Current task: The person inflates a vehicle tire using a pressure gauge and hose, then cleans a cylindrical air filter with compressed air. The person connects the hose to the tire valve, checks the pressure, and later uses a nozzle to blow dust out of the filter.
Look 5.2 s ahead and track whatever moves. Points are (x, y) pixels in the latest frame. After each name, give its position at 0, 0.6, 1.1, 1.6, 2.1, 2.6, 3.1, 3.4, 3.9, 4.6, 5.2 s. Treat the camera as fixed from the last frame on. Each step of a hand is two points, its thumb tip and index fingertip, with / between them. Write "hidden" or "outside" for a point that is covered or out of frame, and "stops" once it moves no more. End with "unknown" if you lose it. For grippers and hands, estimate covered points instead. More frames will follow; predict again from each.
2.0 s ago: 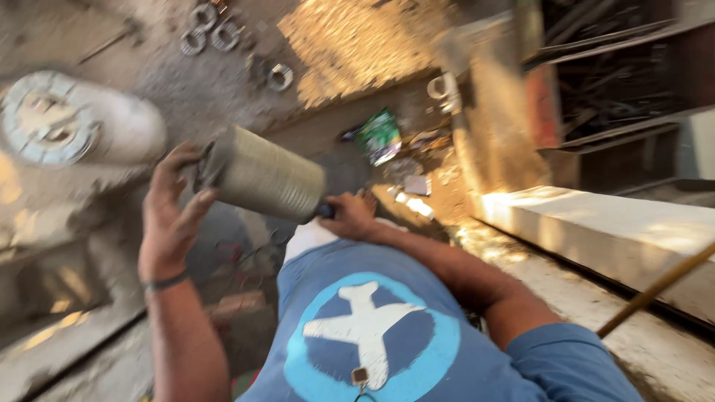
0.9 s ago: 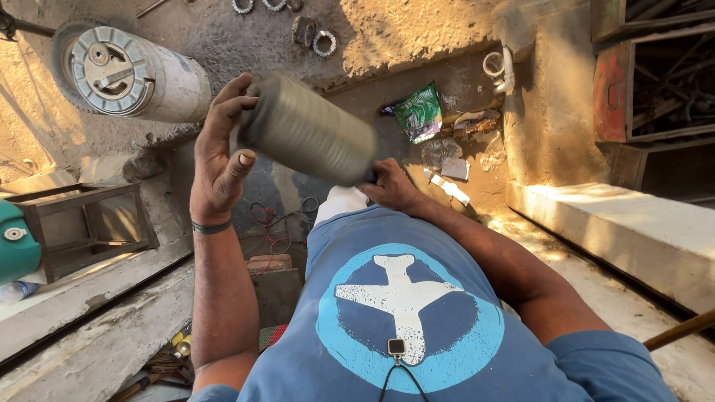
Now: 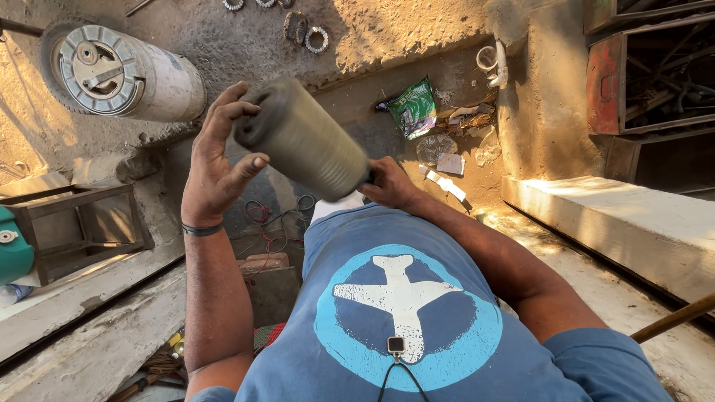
cylindrical mesh air filter: (304, 140) (312, 127) (323, 127) (323, 128) (306, 128) (279, 114) (264, 100) (254, 97) (252, 99) (254, 101) (253, 129)
blue air blow gun with hose: (370, 176) (371, 173) (374, 173) (375, 174) (354, 162) (330, 147) (313, 144) (306, 140) (304, 139) (305, 138) (308, 148)
left hand: (269, 163)/(257, 109) (281, 159)/(262, 92) (299, 165)/(269, 93) (300, 168)/(274, 92) (282, 117)/(262, 107) (248, 75)/(250, 89) (245, 51)/(249, 66) (231, 49)/(235, 71) (219, 53)/(232, 67) (220, 54)/(234, 72) (245, 85)/(252, 101)
right hand: (358, 186)/(356, 183) (362, 179)/(362, 174) (361, 180)/(359, 172) (362, 182)/(360, 177) (353, 177)/(360, 167) (331, 160)/(340, 153) (309, 156)/(323, 150) (303, 152)/(316, 146) (301, 152)/(315, 148) (303, 153)/(318, 148) (309, 160)/(321, 154)

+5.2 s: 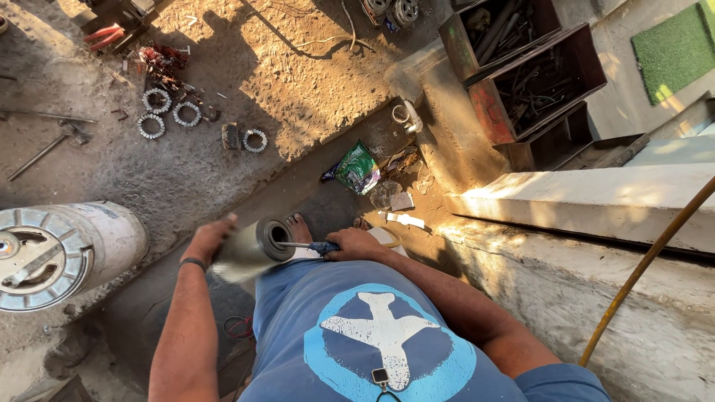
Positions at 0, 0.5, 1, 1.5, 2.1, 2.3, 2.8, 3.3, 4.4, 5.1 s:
cylindrical mesh air filter: (252, 250) (253, 235) (251, 232) (252, 231) (264, 205) (266, 199) (286, 196) (303, 195) (337, 227) (380, 198)
blue air blow gun with hose: (321, 247) (321, 246) (322, 244) (321, 243) (322, 231) (324, 224) (334, 223) (351, 226) (401, 246) (417, 226)
left hand: (235, 214)/(237, 224) (222, 203)/(221, 216) (217, 199)/(220, 208) (207, 208)/(216, 218) (181, 183)/(214, 183) (186, 171)/(220, 163) (223, 168)/(242, 160) (244, 171)/(257, 164) (297, 201)/(305, 207) (339, 185)/(332, 165)
right hand: (329, 257)/(332, 246) (329, 256)/(329, 242) (330, 256)/(331, 243) (329, 254)/(333, 245) (318, 241)/(326, 234) (317, 233)/(321, 223) (328, 233)/(328, 222) (346, 236)/(348, 226) (407, 258)/(407, 247) (415, 238)/(414, 233)

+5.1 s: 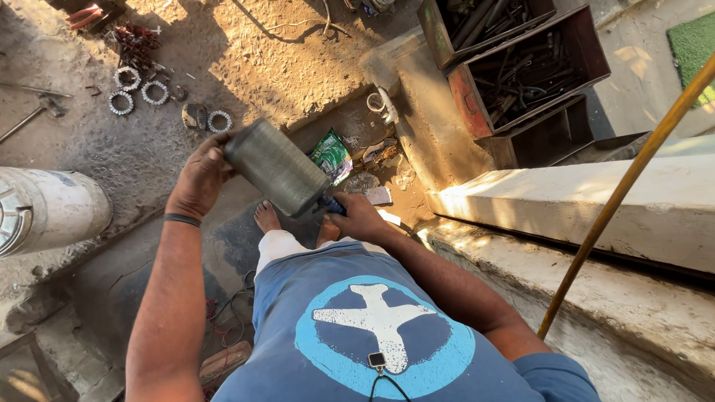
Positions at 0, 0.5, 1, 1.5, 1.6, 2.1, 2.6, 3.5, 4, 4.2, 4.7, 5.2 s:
cylindrical mesh air filter: (276, 169) (233, 134) (238, 129) (199, 135) (196, 137) (171, 135) (167, 142) (150, 143) (152, 145) (149, 143) (166, 151) (156, 147)
blue air blow gun with hose: (333, 205) (357, 207) (346, 153) (320, 127) (294, 190) (311, 161) (312, 141) (291, 184) (291, 163) (293, 171) (279, 204) (277, 204)
left hand: (210, 147)/(226, 131) (234, 131)/(211, 121) (226, 125)/(223, 106) (178, 127)/(191, 115) (170, 123)/(192, 114) (129, 126)/(175, 111) (114, 133)/(166, 117) (92, 128)/(155, 101) (89, 127)/(160, 110) (90, 120)/(156, 104) (110, 131)/(167, 119) (101, 123)/(158, 113)
right hand: (327, 218)/(331, 214) (356, 187)/(363, 186) (335, 166)/(336, 158) (304, 153)/(303, 139) (303, 175)/(301, 165) (300, 173)/(302, 169) (293, 165)/(293, 156) (285, 185)/(289, 180) (277, 180)/(279, 171) (281, 173)/(287, 168) (283, 192)/(281, 187) (275, 191)/(284, 189)

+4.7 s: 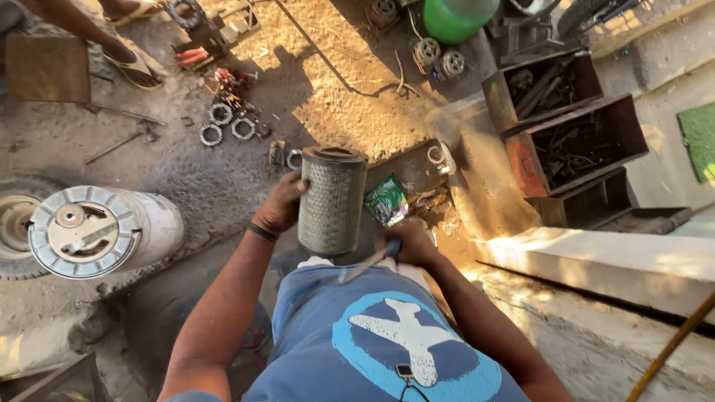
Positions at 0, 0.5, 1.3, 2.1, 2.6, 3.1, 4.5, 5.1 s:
cylindrical mesh air filter: (331, 201) (324, 197) (349, 203) (405, 226) (416, 236) (407, 232) (354, 198) (274, 117)
blue air blow gun with hose: (389, 250) (384, 249) (413, 228) (455, 239) (443, 268) (446, 251) (428, 237) (381, 194)
left hand: (301, 183)/(326, 172) (297, 177)/(321, 167) (328, 187)/(348, 167) (387, 204)/(397, 182) (401, 206)/(413, 194) (383, 193)/(420, 196) (310, 184)/(352, 166) (222, 114)/(244, 94)
right hand: (393, 239)/(392, 234) (384, 237)/(391, 235) (401, 239)/(400, 232) (439, 246)/(438, 244) (441, 260)/(444, 256) (439, 257)/(443, 254) (416, 244)/(426, 243) (373, 204)/(382, 199)

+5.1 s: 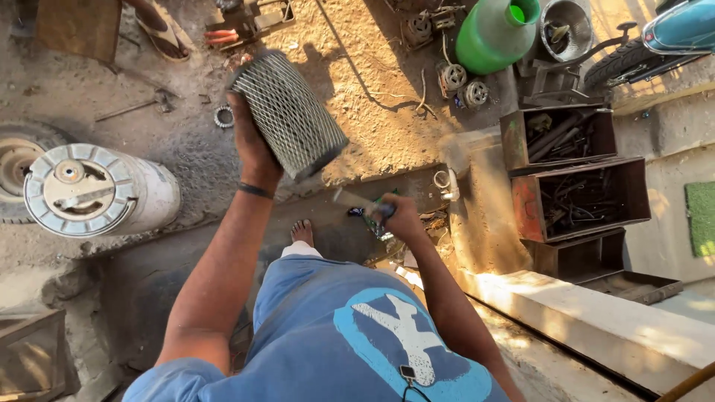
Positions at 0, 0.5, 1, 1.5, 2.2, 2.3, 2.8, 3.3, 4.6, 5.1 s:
cylindrical mesh air filter: (288, 115) (244, 120) (294, 171) (281, 175) (295, 158) (291, 159) (294, 158) (297, 164) (290, 164) (283, 172)
blue air blow gun with hose: (380, 209) (357, 185) (336, 220) (334, 217) (344, 217) (347, 217) (349, 218) (342, 221) (339, 222) (338, 227)
left hand: (236, 103)/(262, 87) (195, 119)/(187, 105) (276, 178)/(260, 131) (256, 139)/(258, 141) (271, 141)/(275, 120) (273, 140)/(275, 119) (275, 143)/(276, 117) (283, 148)/(282, 124) (258, 142)/(269, 127) (252, 136)/(259, 132)
right hand: (370, 217)/(380, 214) (346, 186)/(363, 185) (326, 222)/(333, 224) (325, 223)/(327, 217) (329, 216)/(327, 211) (331, 217)/(330, 212) (335, 218)/(338, 219) (328, 220)/(331, 219) (325, 223)/(325, 224) (323, 228)/(325, 224)

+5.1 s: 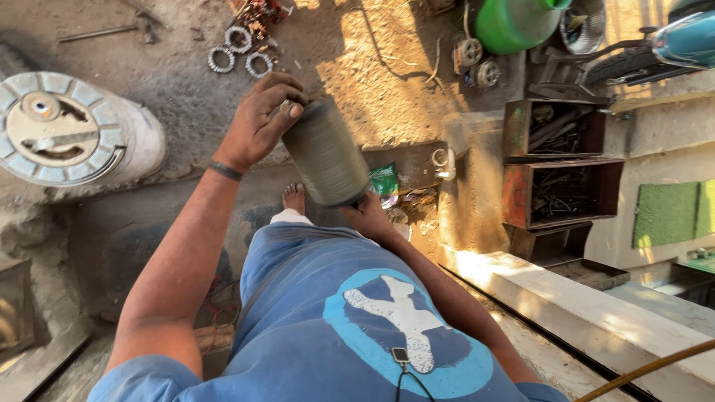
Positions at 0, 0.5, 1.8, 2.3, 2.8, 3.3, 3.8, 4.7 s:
cylindrical mesh air filter: (325, 152) (302, 147) (272, 155) (271, 155) (304, 144) (304, 145) (304, 151) (265, 133)
blue air blow gun with hose: (355, 204) (345, 194) (341, 205) (342, 204) (348, 198) (348, 198) (346, 199) (342, 169)
left hand: (299, 110)/(299, 102) (280, 130)/(265, 114) (238, 114)/(245, 121) (241, 115)/(243, 121) (271, 106)/(273, 91) (295, 130)/(275, 94) (296, 138)/(277, 103) (216, 103)/(220, 102)
right hand: (341, 204)/(342, 199) (340, 207)/(349, 204) (339, 216)/(348, 212) (339, 216)/(348, 212) (340, 202)/(343, 197) (340, 204)/(346, 201) (337, 204)/(342, 194) (343, 178)/(339, 155)

